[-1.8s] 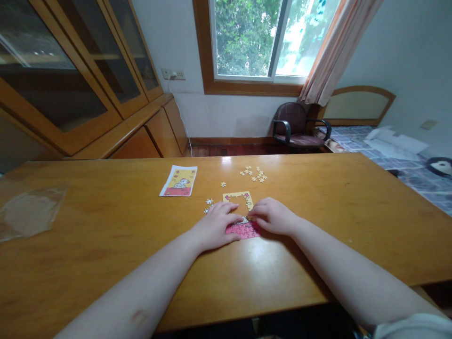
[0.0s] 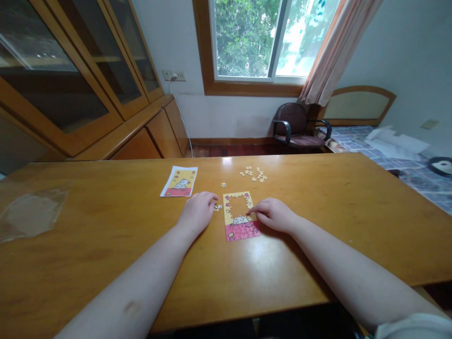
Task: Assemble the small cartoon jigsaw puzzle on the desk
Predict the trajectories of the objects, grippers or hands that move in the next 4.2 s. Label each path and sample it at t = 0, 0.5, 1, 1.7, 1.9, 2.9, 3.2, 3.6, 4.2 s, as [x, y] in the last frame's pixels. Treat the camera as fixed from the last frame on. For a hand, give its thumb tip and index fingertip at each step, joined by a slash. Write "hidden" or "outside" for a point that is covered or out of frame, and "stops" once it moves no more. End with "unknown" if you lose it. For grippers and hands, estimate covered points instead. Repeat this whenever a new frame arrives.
white jigsaw piece with black lines: [210, 202] [210, 202] [210, 202] [239, 227] [239, 230] [244, 217] [244, 216] stops
left hand: [213, 202]/[218, 201] [209, 202]/[210, 202] [210, 201]/[213, 202] [237, 227]/[243, 230] [232, 219]/[238, 219] [230, 223]/[230, 224] stops
right hand: [259, 214]/[248, 215] [258, 214]/[247, 215] [257, 214]/[247, 216] [256, 214]/[247, 214] [252, 219]/[245, 219] [248, 230]/[244, 223] [248, 228]/[244, 223] [248, 226]/[245, 222] [250, 219]/[248, 218]

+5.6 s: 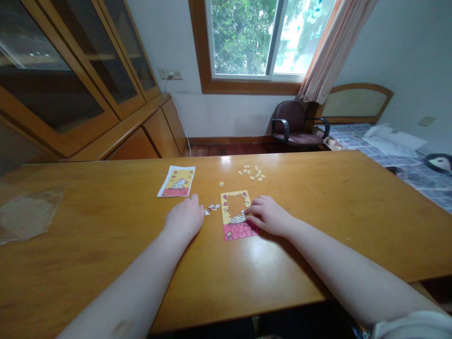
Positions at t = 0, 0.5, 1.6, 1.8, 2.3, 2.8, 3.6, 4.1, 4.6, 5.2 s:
white jigsaw piece with black lines: [206, 212] [206, 212] [206, 212] [206, 212] [206, 209] [207, 206] [232, 220] [235, 220] [238, 217] [239, 215]
left hand: [201, 206]/[196, 207] [211, 206]/[210, 202] [209, 203]/[211, 201] [199, 198]/[203, 194] [206, 210]/[204, 208] [206, 205]/[206, 208] [230, 223]/[229, 224] [232, 232]/[231, 232] [232, 232]/[231, 232] [234, 229]/[237, 222]
right hand: [246, 218]/[245, 216] [247, 218]/[245, 216] [246, 218]/[245, 217] [246, 218]/[245, 218] [246, 218]/[245, 218] [247, 218]/[245, 219] [247, 220]/[245, 219] [243, 238]/[235, 224] [244, 234]/[239, 221] [244, 229]/[242, 220]

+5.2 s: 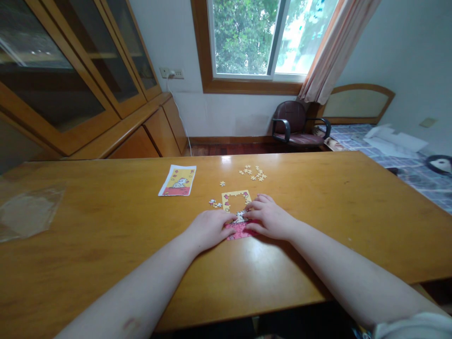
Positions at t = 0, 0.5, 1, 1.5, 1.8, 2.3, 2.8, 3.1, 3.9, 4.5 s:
yellow and white jigsaw piece: [222, 184] [222, 184] [222, 184] [222, 184] [222, 184] [222, 183] [213, 190] [227, 206] [233, 214] [232, 216]
left hand: [235, 229]/[238, 222] [234, 226]/[238, 214] [235, 227]/[237, 218] [210, 200]/[212, 199] [209, 190]/[212, 189] [221, 184]/[224, 183] [212, 193]/[212, 191] [224, 206]/[226, 205] [232, 212]/[235, 212] [223, 218]/[233, 219]
right hand: [245, 229]/[243, 219] [245, 227]/[242, 217] [244, 227]/[242, 218] [245, 223]/[242, 214] [249, 214]/[245, 208] [248, 214]/[245, 209] [248, 215]/[245, 211] [247, 215]/[245, 212] [248, 216]/[245, 213] [242, 239]/[234, 219]

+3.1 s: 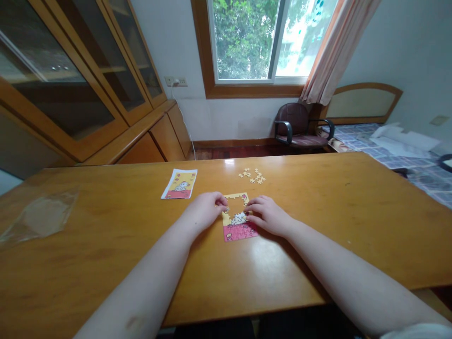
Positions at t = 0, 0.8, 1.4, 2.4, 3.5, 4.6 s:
yellow and white jigsaw piece: [226, 208] [232, 216] [231, 218] [231, 218] [231, 218] hidden
white patterned jigsaw piece: [218, 207] [218, 207] [218, 207] [218, 207] [220, 206] [231, 215]
left hand: [223, 208]/[225, 207] [231, 214]/[234, 214] [222, 220]/[232, 221] [210, 206]/[213, 201] [217, 205]/[221, 205] [233, 229]/[229, 218]
right hand: [245, 217]/[243, 214] [246, 218]/[244, 215] [240, 240]/[233, 221] [246, 219]/[243, 207] [245, 221]/[243, 211] [243, 242]/[235, 219]

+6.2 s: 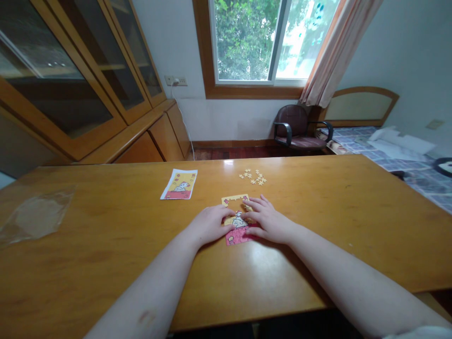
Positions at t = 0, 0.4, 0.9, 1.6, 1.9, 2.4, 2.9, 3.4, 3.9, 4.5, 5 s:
partly assembled pink and yellow cartoon puzzle: [239, 220] [239, 220] [239, 220] [238, 218] [237, 212] [235, 208] [234, 203] stops
small patterned jigsaw piece: hidden hidden hidden hidden hidden hidden hidden [216, 207] [217, 200] [238, 192] [239, 192]
left hand: [234, 224]/[238, 216] [234, 224]/[239, 215] [233, 224]/[238, 216] [231, 223]/[237, 216] [231, 217]/[235, 211] [229, 216]/[231, 210] [226, 212]/[228, 204] [217, 209]/[218, 209] [219, 202]/[221, 197] [239, 191]/[234, 191] [239, 192]/[235, 192]
right hand: [244, 236]/[240, 218] [244, 234]/[240, 216] [244, 234]/[239, 215] [244, 243]/[237, 212] [243, 237]/[238, 208] [242, 227]/[239, 212] [245, 220]/[241, 207] [246, 217]/[243, 204] [247, 215]/[243, 204] [241, 194]/[238, 194] [240, 194]/[238, 193]

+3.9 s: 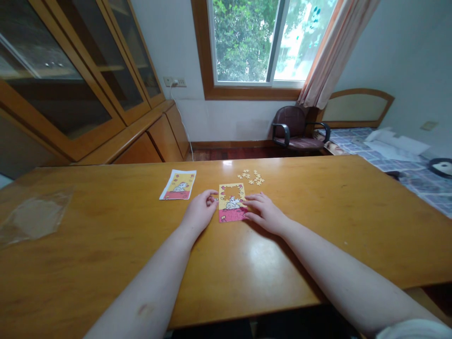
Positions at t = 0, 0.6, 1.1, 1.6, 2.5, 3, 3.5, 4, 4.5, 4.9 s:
small patterned jigsaw piece: [215, 200] [235, 192] [236, 192] [238, 197] stops
left hand: [216, 202]/[219, 197] [237, 191]/[232, 191] [236, 192]/[232, 192] [235, 205]/[233, 196] [236, 205]/[235, 199] [235, 206]/[235, 199] [220, 188]/[221, 190] [214, 182]/[213, 184] [216, 181]/[216, 184] [226, 191]/[225, 187]
right hand: [244, 215]/[241, 204] [238, 194]/[236, 194] [238, 194]/[235, 193] [241, 196]/[240, 196] [242, 199]/[239, 199] [242, 199]/[238, 200] [264, 178]/[262, 177] [261, 175]/[258, 175] [249, 183]/[249, 182] [246, 182]/[245, 179]

